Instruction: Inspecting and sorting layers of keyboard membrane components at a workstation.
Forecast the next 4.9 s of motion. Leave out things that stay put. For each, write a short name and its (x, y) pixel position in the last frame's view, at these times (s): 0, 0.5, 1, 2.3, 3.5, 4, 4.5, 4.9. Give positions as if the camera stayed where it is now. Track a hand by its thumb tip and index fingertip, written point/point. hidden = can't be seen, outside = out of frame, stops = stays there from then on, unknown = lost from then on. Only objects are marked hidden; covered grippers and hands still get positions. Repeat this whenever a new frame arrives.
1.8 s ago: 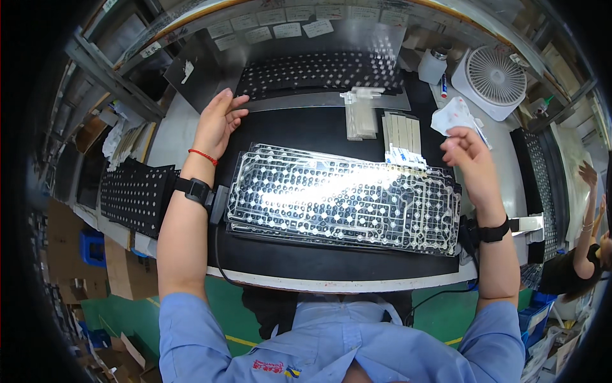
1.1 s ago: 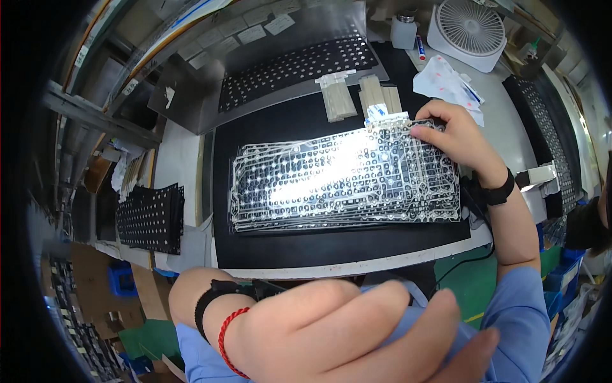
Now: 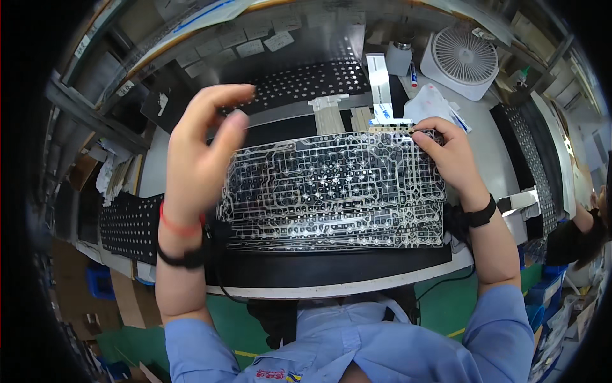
keyboard membrane sheet with black back: (337, 172) (326, 147) (319, 117) (279, 87) (279, 87) (279, 87) hidden hidden
keyboard membrane sheet with black back: hidden (320, 204) (320, 204) (320, 204) (313, 129) (320, 134) (308, 111) (279, 88)
left hand: (237, 115)/(246, 94) (225, 135)/(233, 137) (213, 127)/(219, 132) (197, 124)/(205, 123) (216, 125)/(224, 125) (209, 121)/(221, 121) (210, 125)/(216, 128) (201, 123)/(212, 120)
right hand: (416, 137)/(414, 131) (421, 128)/(417, 124) (432, 119)/(424, 122) (426, 125)/(419, 127) (432, 119)/(424, 122) (443, 116)/(438, 110) (437, 120)/(436, 97) (417, 135)/(409, 128)

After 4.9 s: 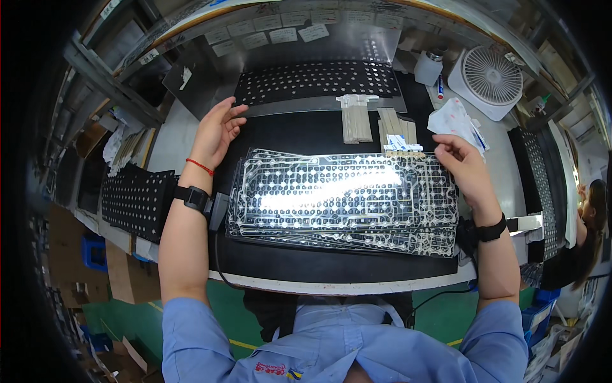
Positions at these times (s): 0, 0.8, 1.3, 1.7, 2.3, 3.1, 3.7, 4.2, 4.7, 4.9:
keyboard membrane sheet with black back: (346, 191) (356, 145) (353, 105) (352, 129) (317, 80) (317, 80) (317, 80) (317, 80) (317, 80) hidden
keyboard membrane sheet with black back: hidden (342, 198) (342, 198) (342, 198) (342, 198) (349, 184) (349, 133) (355, 104) (352, 122) (321, 84)
left hand: (227, 102)/(238, 100) (258, 119)/(266, 119) (237, 106)/(246, 107) (248, 110)/(255, 108) (227, 101)/(234, 100) (232, 98)/(239, 96) (249, 110)/(257, 111) (238, 104)/(248, 107) (245, 110)/(253, 106) (229, 103)/(237, 101)
right hand: (442, 146)/(434, 139) (466, 130)/(455, 128) (468, 131)/(458, 130) (460, 138)/(461, 117) (434, 156)/(430, 143) (440, 153)/(436, 139) (458, 132)/(450, 128) (468, 132)/(459, 131) (460, 138)/(463, 113) (456, 138)/(455, 122)

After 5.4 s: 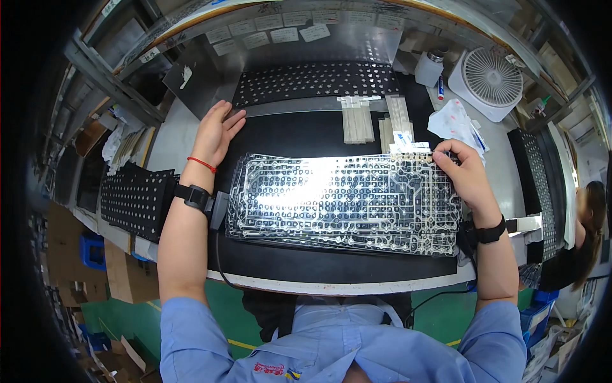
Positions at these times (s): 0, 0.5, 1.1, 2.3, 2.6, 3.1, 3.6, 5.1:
keyboard membrane sheet with black back: (346, 193) (347, 190) (355, 146) (356, 99) (355, 103) (357, 106) (361, 121) (362, 128)
left hand: (227, 104)/(228, 102) (227, 99)/(234, 96) (259, 114)/(265, 117) (235, 96)/(247, 84) (272, 140)/(276, 113) (263, 133)/(276, 123) (172, 89)/(175, 82) (88, 113)/(90, 111)
right hand: (435, 156)/(433, 157) (434, 156)/(429, 152) (455, 135)/(448, 132) (469, 133)/(465, 121) (467, 134)/(463, 121) (467, 135)/(463, 121) (461, 136)/(454, 124) (459, 136)/(450, 128)

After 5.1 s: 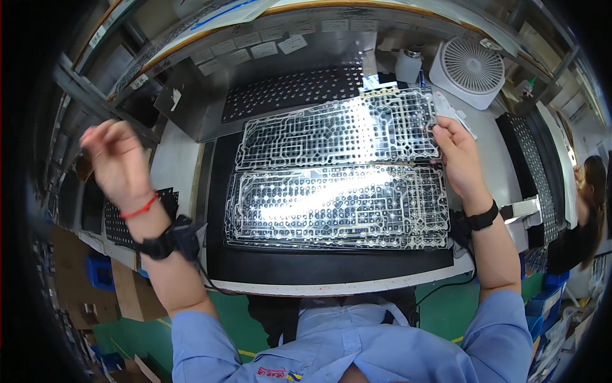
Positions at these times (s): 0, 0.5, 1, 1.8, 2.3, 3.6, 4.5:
keyboard membrane sheet with black back: (340, 132) (323, 117) (332, 173) (333, 125) (294, 90) hidden hidden
keyboard membrane sheet with black back: (339, 204) (339, 204) (339, 204) (339, 204) (323, 203) (322, 114) (296, 87)
right hand: (436, 127)/(427, 120) (435, 124)/(426, 122) (421, 145)/(418, 114) (433, 134)/(436, 109) (409, 178)/(410, 158) (442, 123)/(433, 126) (429, 137)/(429, 112)

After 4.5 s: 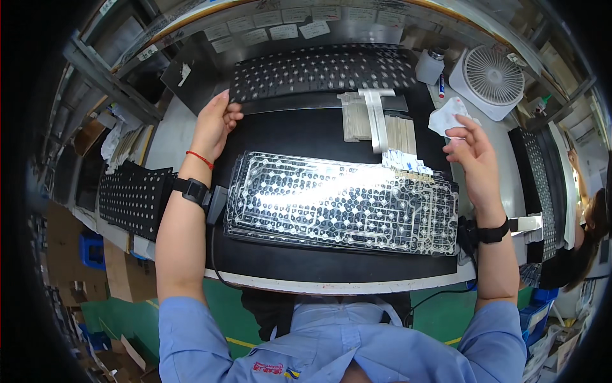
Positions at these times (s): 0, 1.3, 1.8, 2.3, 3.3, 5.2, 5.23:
keyboard membrane sheet with black back: (344, 201) (351, 158) (352, 115) (349, 108) (350, 66) stops
keyboard membrane sheet with black back: hidden (345, 192) (345, 192) (345, 192) (345, 192) (352, 115) (352, 113)
left hand: (226, 93)/(235, 94) (252, 103)/(262, 105) (249, 103)/(255, 104) (244, 102)/(250, 95) (223, 93)/(234, 92) (246, 99)/(251, 106) (243, 97)/(249, 104)
right hand: (453, 144)/(454, 118) (439, 154)/(440, 148) (456, 133)/(449, 133) (471, 129)/(463, 123) (439, 153)/(437, 152) (460, 137)/(465, 113) (462, 136)/(465, 113)

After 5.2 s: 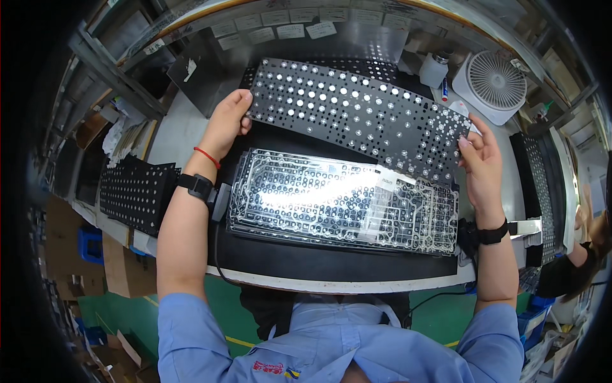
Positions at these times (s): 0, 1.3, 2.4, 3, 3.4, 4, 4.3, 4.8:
keyboard membrane sheet with black back: (359, 113) (332, 70) (332, 70) (332, 70) (332, 70) (332, 70) hidden hidden
keyboard membrane sheet with black back: (346, 199) (352, 187) (353, 180) (357, 145) (360, 111) (357, 118) (324, 76) (324, 76)
keyboard membrane sheet with black back: hidden hidden hidden (348, 201) (348, 201) (348, 201) (348, 201) (355, 186)
left hand: (248, 95)/(255, 102) (263, 119)/(271, 101) unknown
right hand: (464, 139)/(468, 117) (429, 176)/(435, 171) (430, 175)/(437, 164) (453, 141)/(448, 135) (467, 136)/(458, 138) (463, 142)/(468, 117) (452, 147)/(451, 129) (433, 171)/(435, 164)

